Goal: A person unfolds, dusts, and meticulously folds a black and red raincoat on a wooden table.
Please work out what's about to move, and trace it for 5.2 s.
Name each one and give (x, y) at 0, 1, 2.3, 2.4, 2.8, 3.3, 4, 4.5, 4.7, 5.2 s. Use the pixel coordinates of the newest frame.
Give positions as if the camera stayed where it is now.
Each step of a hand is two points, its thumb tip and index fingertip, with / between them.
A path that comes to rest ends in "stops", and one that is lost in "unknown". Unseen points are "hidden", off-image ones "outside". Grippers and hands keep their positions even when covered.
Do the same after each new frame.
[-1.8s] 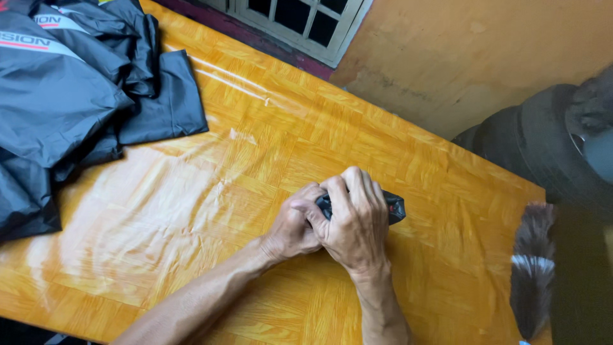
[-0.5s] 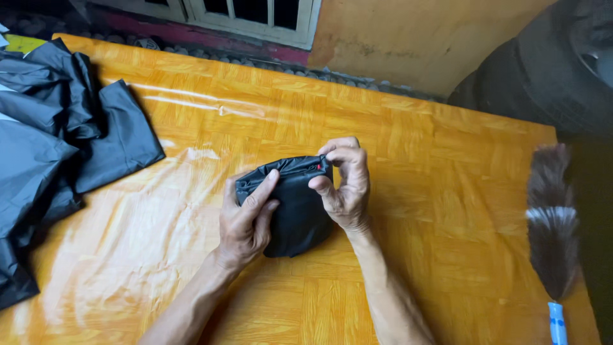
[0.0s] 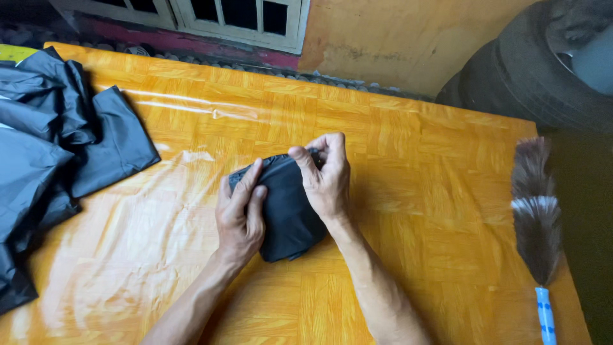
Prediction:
folded black raincoat: (285, 206) (294, 219) (321, 309) (322, 335) outside outside outside outside outside outside
left hand: (262, 192)/(261, 167) (284, 190)/(281, 174) (312, 333)/(252, 300) outside/(240, 298) outside outside outside outside outside outside
right hand: (296, 150)/(317, 157) (289, 229)/(315, 200) (351, 300)/(355, 266) outside/(356, 302) outside outside (330, 321)/(314, 320) outside/(322, 338) outside/(325, 340) outside

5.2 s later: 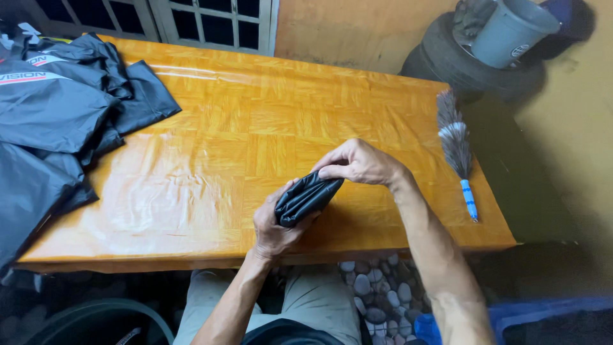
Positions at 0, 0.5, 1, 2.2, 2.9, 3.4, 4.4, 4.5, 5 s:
folded black raincoat: (308, 199) (305, 201) (310, 202) (306, 200) (296, 200) (296, 201) (279, 176) (284, 179) (308, 192)
left hand: (317, 216)/(290, 189) (318, 218)/(294, 190) (320, 219)/(298, 191) (319, 219)/(297, 194) (314, 219)/(289, 191) (302, 201)/(271, 172) (262, 164)/(243, 157) (267, 169)/(248, 159) (299, 161)/(301, 160)
right hand: (322, 180)/(313, 178) (315, 186)/(320, 181) (326, 186)/(332, 185) (311, 226)/(322, 196) (296, 224)/(306, 194) (308, 157)/(319, 154) (271, 228)/(265, 176) (271, 229)/(272, 173) (301, 207)/(287, 165)

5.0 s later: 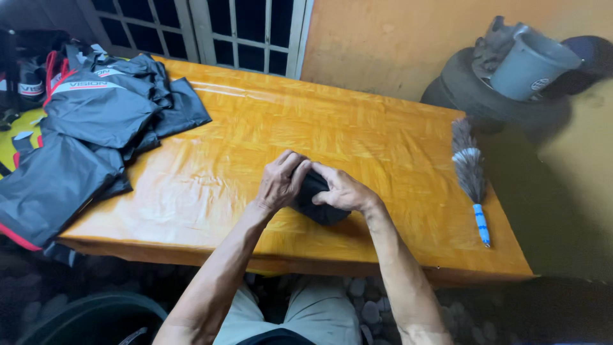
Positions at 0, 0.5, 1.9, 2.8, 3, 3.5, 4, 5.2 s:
folded black raincoat: (318, 196) (305, 204) (306, 193) (310, 193) (307, 196) (314, 184) (322, 181) (351, 225)
black VISION pouch with red zipper: (100, 108) (100, 108) (100, 108) (100, 108) (100, 108) (100, 108) (141, 126) (305, 162)
left hand: (312, 167)/(314, 167) (306, 159)/(302, 170) (307, 152)/(298, 162) (309, 154)/(314, 153) (310, 157)/(313, 159) (310, 154)/(315, 152) (314, 155)/(319, 153) (359, 189)/(363, 188)
right hand: (311, 210)/(301, 171) (309, 173)/(313, 180) (312, 151)/(314, 162) (319, 154)/(322, 162) (285, 128)/(282, 123) (162, 163)/(148, 150) (192, 162)/(194, 155) (342, 209)/(343, 196)

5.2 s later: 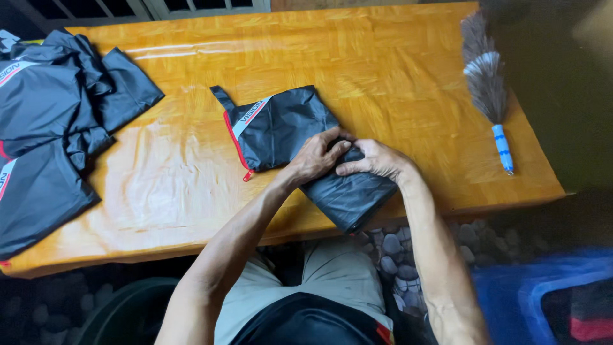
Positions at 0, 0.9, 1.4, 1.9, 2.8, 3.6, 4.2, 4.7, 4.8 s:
folded black raincoat: (350, 190) (349, 186) (356, 185) (355, 172) (355, 170) (368, 168) (351, 167) (345, 164) (344, 165)
black VISION pouch with red zipper: (280, 127) (274, 108) (267, 118) (318, 97) (251, 142) (310, 111) (300, 104) (307, 94) (306, 93)
left hand: (351, 147)/(356, 142) (290, 160)/(305, 124) (311, 133)/(304, 135) (316, 130)/(326, 111) (293, 145)/(295, 136) (341, 136)/(331, 136) (318, 136)/(316, 136) (310, 128)/(310, 132) (311, 128)/(311, 130)
right hand: (334, 176)/(335, 157) (335, 176)/(348, 169) (342, 172)/(351, 165) (338, 174)/(345, 136) (340, 174)/(351, 143) (350, 176)/(361, 142) (334, 177)/(334, 136) (325, 171)/(331, 135) (324, 172)/(333, 139)

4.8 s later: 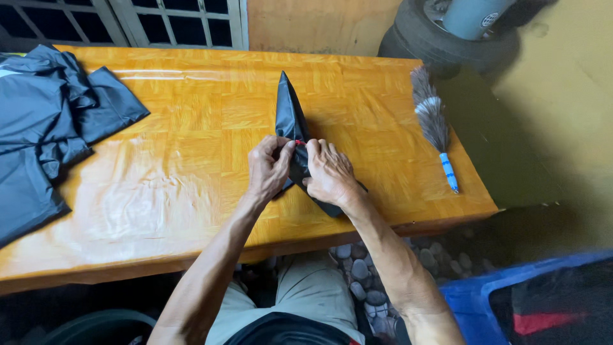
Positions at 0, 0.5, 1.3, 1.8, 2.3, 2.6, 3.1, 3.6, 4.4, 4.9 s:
folded black raincoat: (321, 182) (319, 185) (329, 191) (310, 190) (307, 204) (307, 196) (308, 183) (301, 188) (295, 176) hidden
black VISION pouch with red zipper: (290, 117) (287, 118) (277, 128) (307, 108) (319, 140) (314, 167) (302, 139) (296, 143) (296, 137) (296, 131)
left hand: (293, 148)/(293, 150) (292, 156)/(292, 156) (316, 177)/(316, 170) (310, 178)/(291, 160) (303, 204)/(293, 179) (301, 218)/(293, 194) (298, 174)/(286, 149) (284, 186)/(281, 176) (280, 171)/(274, 167) (290, 170)/(270, 145)
right hand: (303, 188)/(311, 159) (303, 190)/(310, 162) (312, 182)/(318, 160) (315, 187)/(335, 156) (324, 203)/(332, 180) (318, 216)/(323, 195) (320, 193)/(326, 171) (319, 188)/(324, 180) (311, 176)/(312, 161) (300, 173)/(317, 152)

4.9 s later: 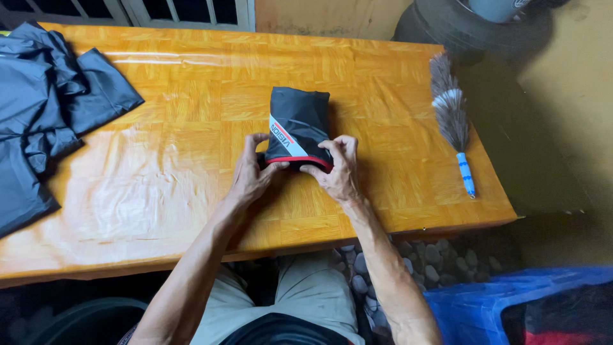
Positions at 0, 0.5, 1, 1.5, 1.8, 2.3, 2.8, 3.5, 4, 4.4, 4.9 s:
black VISION pouch with red zipper: (299, 127) (299, 122) (299, 121) (298, 122) (295, 121) (297, 121) (295, 122) (292, 124) (292, 154) (291, 149) (294, 146)
left hand: (291, 169)/(270, 141) (277, 159)/(282, 144) (278, 156)/(272, 152) (278, 163)/(276, 157) (277, 156)/(269, 154) (277, 161)/(282, 140) (280, 164)/(272, 154) (272, 147)/(269, 143) (320, 187)/(308, 146) (315, 199)/(289, 146) (285, 191)/(286, 172)
right hand: (301, 172)/(321, 150) (297, 161)/(294, 138) (272, 183)/(294, 123) (282, 119)/(303, 110) (292, 164)/(312, 112) (306, 160)/(300, 131) (267, 174)/(293, 125) (277, 127)/(304, 93) (334, 138)/(332, 121) (285, 148)/(291, 124) (296, 191)/(295, 167)

